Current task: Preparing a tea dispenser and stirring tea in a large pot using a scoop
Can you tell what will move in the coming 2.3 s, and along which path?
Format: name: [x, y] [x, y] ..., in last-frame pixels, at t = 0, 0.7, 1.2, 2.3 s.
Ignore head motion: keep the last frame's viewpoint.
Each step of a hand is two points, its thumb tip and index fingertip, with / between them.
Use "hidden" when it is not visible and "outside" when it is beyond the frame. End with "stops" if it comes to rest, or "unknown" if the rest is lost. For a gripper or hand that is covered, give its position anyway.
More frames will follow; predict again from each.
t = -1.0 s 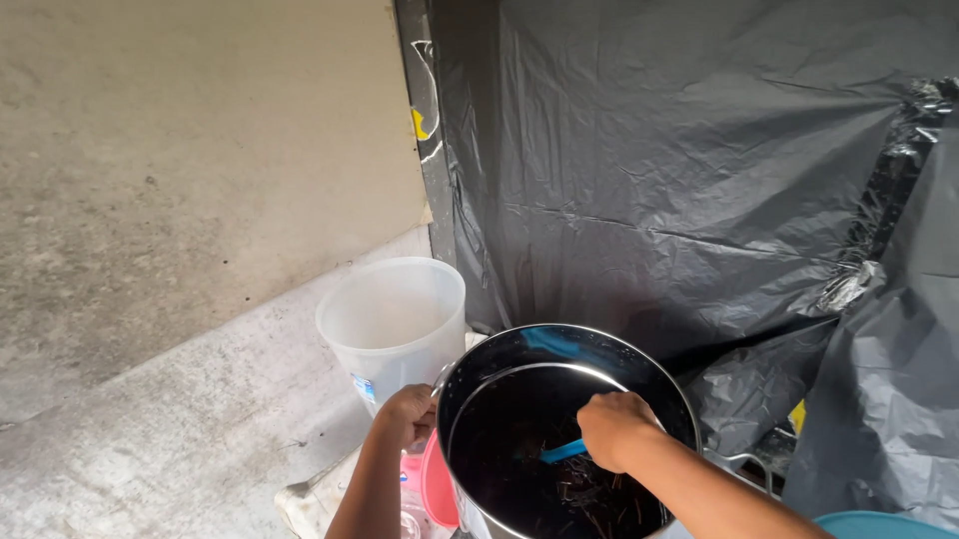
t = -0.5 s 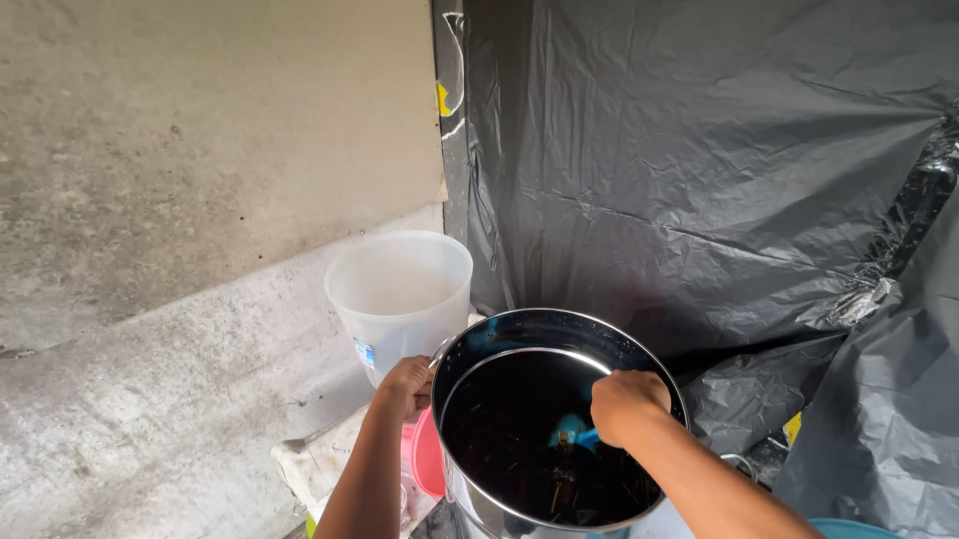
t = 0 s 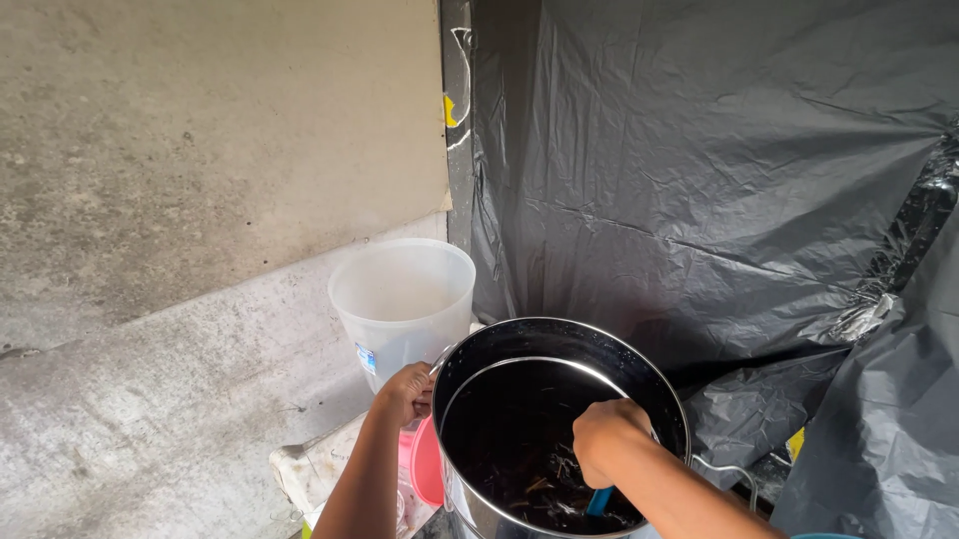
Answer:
blue plastic scoop: [599, 500] [532, 469] [541, 434] [563, 497]
right hand: [608, 461]/[612, 464] [562, 450]/[578, 452] [604, 416]/[588, 432] [571, 466]/[569, 458]

